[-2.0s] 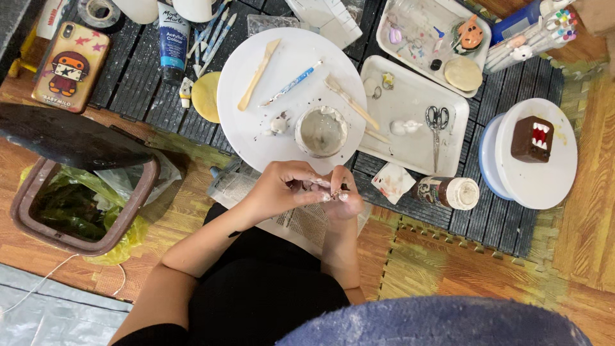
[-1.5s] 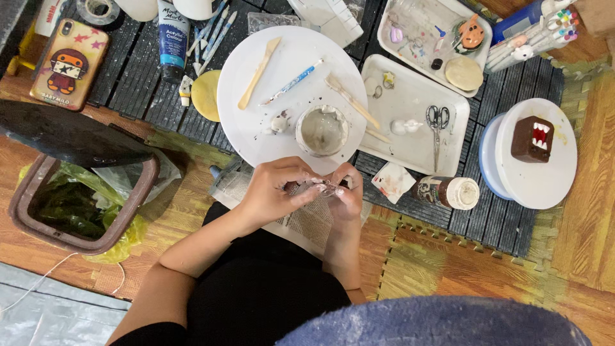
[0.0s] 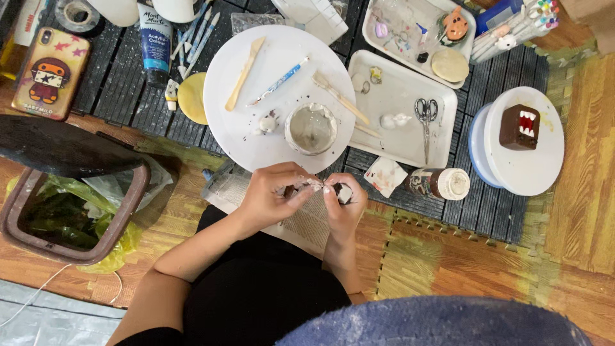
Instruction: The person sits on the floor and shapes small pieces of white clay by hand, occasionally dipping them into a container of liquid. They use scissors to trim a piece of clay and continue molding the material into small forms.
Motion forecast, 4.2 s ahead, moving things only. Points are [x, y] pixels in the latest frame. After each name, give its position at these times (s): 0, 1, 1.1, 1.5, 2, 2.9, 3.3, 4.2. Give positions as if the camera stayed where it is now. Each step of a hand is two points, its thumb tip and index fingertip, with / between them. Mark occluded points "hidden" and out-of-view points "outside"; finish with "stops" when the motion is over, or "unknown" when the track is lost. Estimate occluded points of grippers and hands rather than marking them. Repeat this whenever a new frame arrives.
metal key ring with chain: [316, 185] [317, 190] [318, 188] [318, 189] [320, 188] [319, 181] [321, 183] [221, 115]
left hand: [311, 192]/[315, 182] [316, 192]/[320, 189] [315, 190]/[319, 186] [315, 195]/[315, 185] [317, 195]/[318, 183] [313, 182]/[315, 177] [313, 183]/[316, 179] [262, 91]/[264, 77]

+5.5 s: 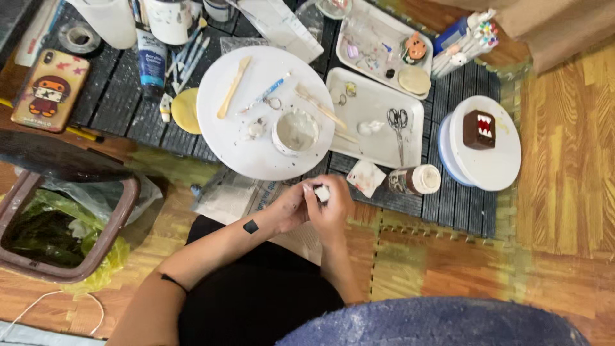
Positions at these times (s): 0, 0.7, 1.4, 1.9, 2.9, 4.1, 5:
small white clay figurine with dark coating: [322, 193] [327, 188] [359, 170] [354, 157] [141, 168] [347, 106] [336, 117]
left hand: [313, 180]/[325, 184] [311, 177]/[324, 182] [311, 155]/[331, 153] [316, 146]/[303, 166] [85, 154]/[62, 136] [341, 117]/[348, 94] [326, 122]/[330, 100]
right hand: [307, 182]/[315, 180] [314, 181]/[321, 176] [344, 162]/[352, 157] [341, 152]/[347, 145] [136, 172]/[120, 157] [355, 118]/[361, 109] [345, 125]/[347, 118]

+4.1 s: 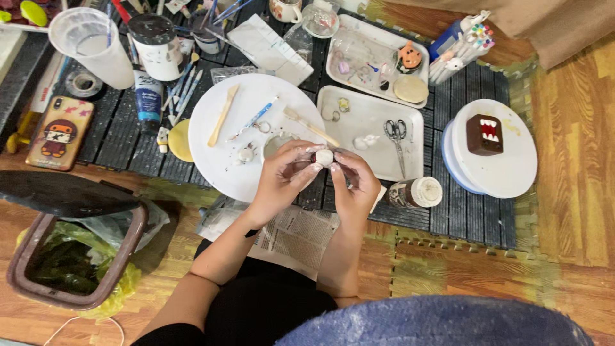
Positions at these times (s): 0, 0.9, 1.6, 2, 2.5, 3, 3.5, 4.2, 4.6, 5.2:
small white clay figurine with dark coating: [324, 158] [314, 168] [307, 170] [310, 174] [305, 167] [303, 169] [304, 174] [307, 180] stops
dark peeled coating scrap: hidden hidden hidden hidden hidden [315, 166] [315, 167] [329, 167] [331, 164] [351, 170]
left hand: [316, 170]/[321, 148] [302, 176]/[303, 156] [296, 176]/[303, 158] [302, 185]/[309, 160] [305, 182]/[305, 154] [300, 181]/[308, 156] [300, 188]/[302, 155] [303, 194]/[311, 170] [302, 188]/[310, 167] [305, 195]/[308, 171]
right hand: [334, 167]/[340, 157] [327, 172]/[328, 165] [317, 177]/[321, 166] [329, 168]/[331, 164] [317, 172]/[321, 170] [325, 171]/[326, 168] [322, 173]/[325, 172] [337, 166]/[337, 163] [326, 176]/[334, 157] [345, 166]/[337, 169]

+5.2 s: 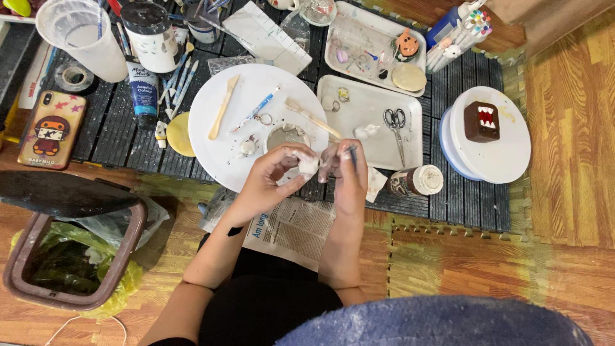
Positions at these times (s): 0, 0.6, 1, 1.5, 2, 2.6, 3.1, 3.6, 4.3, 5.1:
small white clay figurine with dark coating: [307, 165] [307, 164] [309, 164] [311, 168] [329, 174] [331, 166] [327, 172] [332, 168] [325, 173] [323, 177]
dark peeled coating scrap: [352, 156] [348, 182] [352, 180] hidden hidden hidden hidden hidden hidden hidden
left hand: [306, 181]/[309, 157] [305, 176]/[304, 152] [308, 176]/[299, 144] [309, 185]/[306, 153] [321, 186]/[322, 160] [308, 174]/[310, 161] [313, 175]/[309, 162] [302, 166]/[299, 156] [308, 175]/[306, 166] [304, 171]/[306, 164]
right hand: [346, 152]/[338, 155] [323, 164]/[341, 171] [328, 164]/[346, 174] [356, 160]/[362, 164] [356, 162]/[334, 152] [336, 170]/[334, 158] [328, 176]/[331, 162] [339, 170]/[335, 162] [324, 179]/[332, 168] [335, 179]/[327, 168]

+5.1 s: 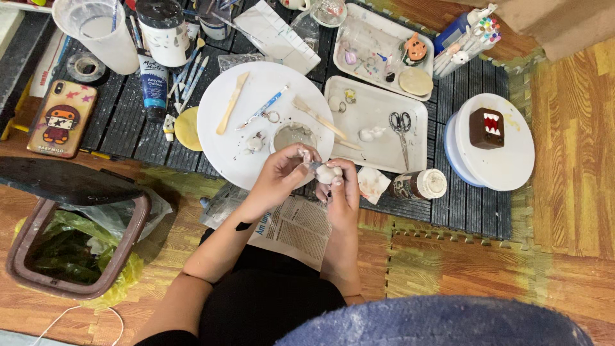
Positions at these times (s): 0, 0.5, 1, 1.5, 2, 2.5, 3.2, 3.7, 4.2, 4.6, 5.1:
small white clay figurine with dark coating: [328, 174] [335, 184] [381, 125] [309, 92] [314, 86] [320, 79] stops
small gray-white clay lump: [254, 143] [254, 143] [254, 143] [254, 143] hidden hidden hidden hidden hidden [284, 127] [254, 109]
left hand: [310, 167]/[312, 161] [317, 179]/[323, 176] [235, 148]/[240, 142] [241, 151]/[247, 143] [268, 147]/[271, 136] [303, 164]/[292, 157] [184, 126]/[195, 131] [239, 126]/[241, 116] [309, 128]/[311, 114] [286, 138]/[287, 115] [265, 116]/[257, 96]
right hand: [339, 177]/[332, 166] [343, 186]/[337, 173] [378, 125]/[378, 121] [307, 83]/[313, 85] [329, 78]/[312, 79] [314, 129]/[312, 136] [290, 166]/[291, 171] [314, 141]/[311, 118] [418, 142]/[408, 118] [402, 148]/[396, 139] [341, 154]/[336, 152]

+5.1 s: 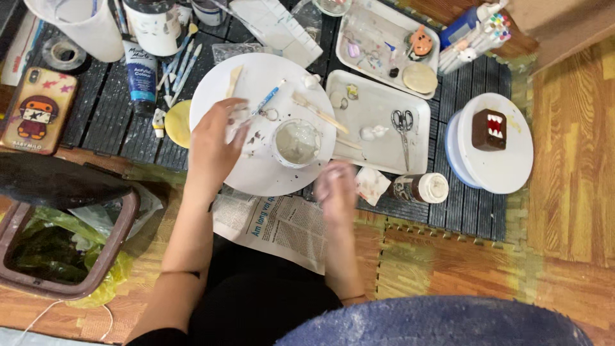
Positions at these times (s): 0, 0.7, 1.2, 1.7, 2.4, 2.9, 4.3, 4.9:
small gray-white clay lump: [235, 120] [233, 147] [230, 148] stops
small pinch of wet white clay: hidden hidden hidden [309, 137] [323, 147] [334, 156] [317, 149] [311, 152]
left hand: [249, 126]/[239, 105] [244, 154]/[235, 142] [292, 152]/[294, 136] [296, 143]/[301, 132] [291, 147]/[295, 133] [297, 157]/[300, 149] [294, 155]/[297, 141] [301, 161]/[299, 152]
right hand: [330, 164]/[325, 162] [275, 191]/[275, 180] [322, 153]/[325, 146] [316, 139]/[314, 134] [324, 140]/[322, 140] [334, 151]/[329, 154] [319, 149]/[324, 145] [316, 148]/[312, 148]

